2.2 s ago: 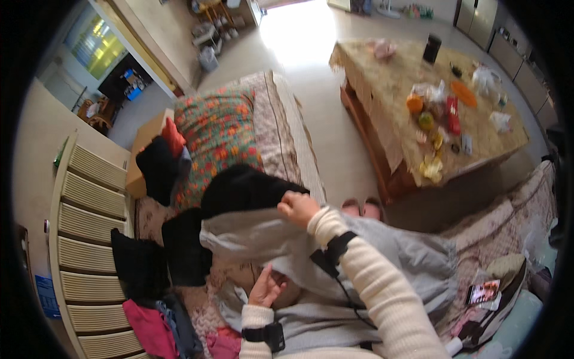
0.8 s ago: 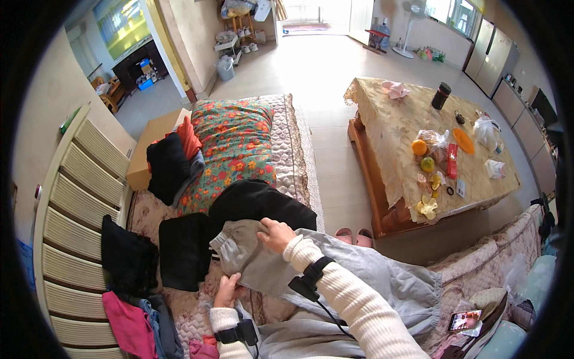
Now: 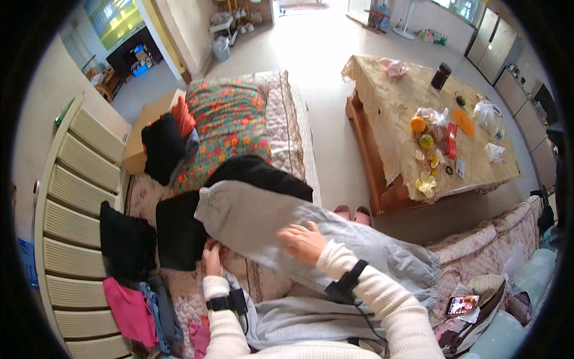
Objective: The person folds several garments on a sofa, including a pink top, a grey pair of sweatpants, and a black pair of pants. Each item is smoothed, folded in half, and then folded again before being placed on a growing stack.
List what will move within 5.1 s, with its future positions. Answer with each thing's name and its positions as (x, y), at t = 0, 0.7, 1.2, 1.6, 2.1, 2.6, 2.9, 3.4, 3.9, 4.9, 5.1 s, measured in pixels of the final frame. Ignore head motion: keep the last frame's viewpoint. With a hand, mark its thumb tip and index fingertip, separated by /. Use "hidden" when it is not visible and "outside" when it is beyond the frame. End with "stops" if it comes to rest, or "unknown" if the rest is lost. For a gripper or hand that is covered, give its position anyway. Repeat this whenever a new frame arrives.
grey sweatpants: (350, 265) (328, 273) (324, 274) (326, 260) (320, 269) (333, 277) (336, 286) (333, 281) (348, 284) (354, 287) (364, 301)
left hand: (218, 239)/(218, 235) (207, 279)/(204, 277) (202, 275)/(204, 276) (181, 286)/(185, 285) (177, 289)/(178, 285) (177, 286)/(177, 283) (177, 284)/(179, 284) (295, 268)/(298, 264) (345, 297)/(338, 297) (359, 298)/(351, 296) (338, 257)/(343, 251)
right hand: (292, 250)/(282, 234) (281, 309)/(288, 297) (274, 298)/(274, 294) (280, 276)/(282, 267) (298, 269)/(297, 257) (371, 331)/(367, 329) (433, 285)/(436, 277) (425, 292)/(427, 299) (427, 295)/(426, 299) (442, 298)/(438, 295) (457, 298)/(457, 285)

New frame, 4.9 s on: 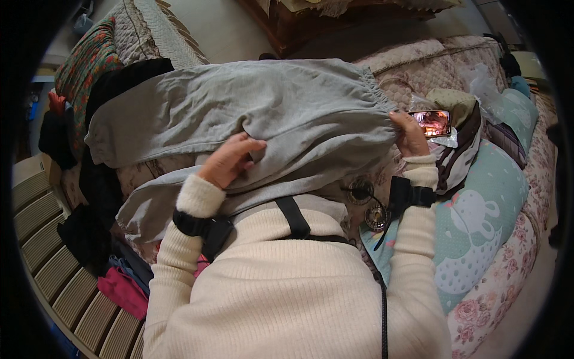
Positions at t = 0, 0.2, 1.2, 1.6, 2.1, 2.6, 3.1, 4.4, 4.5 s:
grey sweatpants: (251, 127) (238, 134) (215, 150) (208, 145) (191, 149) (137, 213) (210, 168) (225, 143) (223, 143)
left hand: (259, 137)/(251, 140) (173, 97)/(180, 88) (125, 164)/(134, 146) (101, 158)/(102, 142) (89, 170)/(84, 158) (58, 262)/(51, 253) (106, 130)/(111, 127) (187, 94)/(188, 99) (186, 94)/(186, 100)
right hand: (393, 111)/(386, 110) (407, 97)/(398, 81) (321, 190)/(325, 191) (448, 67)/(436, 61) (467, 80)/(462, 70) (284, 248)/(227, 276) (350, 83)/(335, 72) (307, 94)/(303, 87) (307, 93)/(304, 88)

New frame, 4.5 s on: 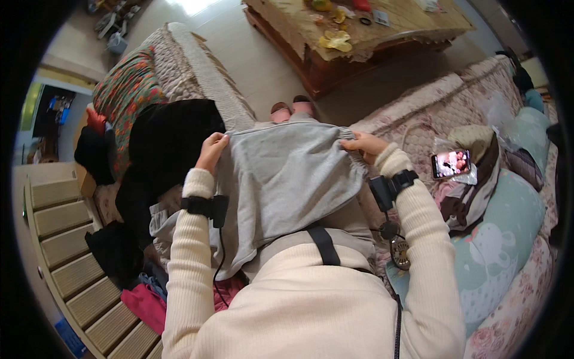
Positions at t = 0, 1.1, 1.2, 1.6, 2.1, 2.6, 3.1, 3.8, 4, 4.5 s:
grey sweatpants: (265, 184) (261, 179) (260, 179) (265, 178) (264, 174) (264, 185) (300, 179) (285, 187) (279, 189) (269, 193)
left hand: (229, 135)/(229, 140) (213, 136)/(211, 145) (212, 130)/(212, 140) (220, 138)/(219, 145) (220, 139)/(221, 143) (228, 140)/(226, 144) (283, 113)/(279, 116) (226, 199)/(224, 191) (204, 219)/(204, 208) (171, 218)/(170, 213)
right hand: (342, 142)/(338, 135) (344, 130)/(345, 115) (341, 136)/(345, 118) (334, 137)/(348, 124) (321, 139)/(335, 132) (355, 141)/(348, 141) (439, 142)/(429, 135) (412, 161)/(418, 149) (414, 159)/(418, 148) (418, 164)/(429, 142)

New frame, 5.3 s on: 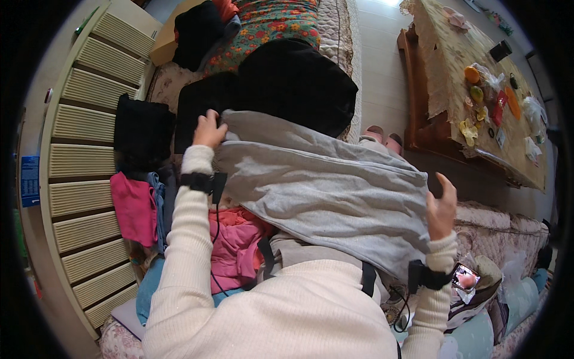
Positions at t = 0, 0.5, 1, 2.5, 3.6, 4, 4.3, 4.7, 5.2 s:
left hand: (223, 125)/(212, 115) (219, 154)/(212, 148) (205, 117)/(201, 118) (213, 133)/(216, 132) (212, 131)/(214, 132) (217, 128)/(216, 128) (206, 116)/(208, 121) (218, 116)/(214, 121) (218, 115)/(214, 121)
right hand: (432, 194)/(439, 176) (364, 169)/(365, 159) (368, 157)/(372, 148) (416, 176)/(421, 171) (388, 160)/(390, 161) (343, 158)/(347, 153) (344, 142)/(345, 135) (378, 247)/(370, 228) (383, 176)/(381, 155)

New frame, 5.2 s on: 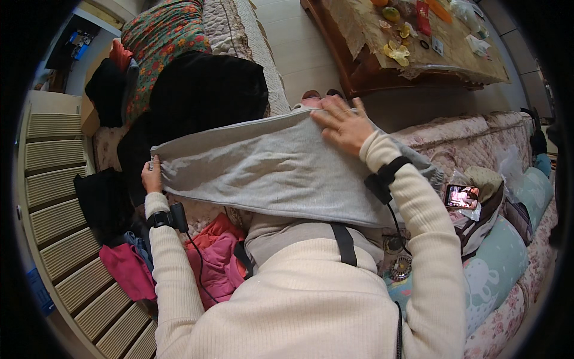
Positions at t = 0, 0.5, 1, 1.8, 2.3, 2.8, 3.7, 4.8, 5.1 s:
grey sweatpants: (291, 168) (297, 164) (299, 167) (313, 169) (310, 160) (310, 165) (286, 163) (292, 159) (291, 160)
left hand: (156, 154)/(157, 161) (157, 154)/(157, 161) (157, 155)/(157, 161) (275, 153)/(271, 127) (187, 161)/(177, 145) (241, 156)/(239, 134) (225, 155)/(216, 133) (223, 159)/(212, 145) (247, 158)/(245, 136)
right hand: (323, 136)/(313, 117) (271, 226)/(258, 216) (278, 125)/(288, 118) (277, 114)/(281, 112) (276, 112)/(280, 112) (282, 113)/(281, 111) (287, 110)/(288, 112) stops

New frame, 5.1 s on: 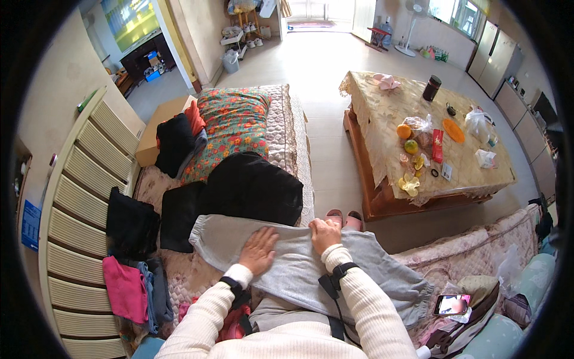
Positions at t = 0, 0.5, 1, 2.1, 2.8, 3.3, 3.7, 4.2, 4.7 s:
left hand: (271, 252)/(275, 235) (252, 245)/(247, 229) (243, 239)/(241, 221) (269, 255)/(276, 238) (239, 253)/(236, 237) (316, 245)/(320, 225) (238, 240)/(238, 221) (289, 277)/(294, 258) (222, 256)/(218, 237)
right hand: (311, 225)/(313, 226) (310, 225)/(312, 226) (310, 225)/(312, 227) (387, 297)/(398, 282) (381, 286)/(387, 269) (344, 240)/(346, 224) (359, 263)/(363, 245) (341, 291)/(336, 273) (379, 302)/(381, 286)

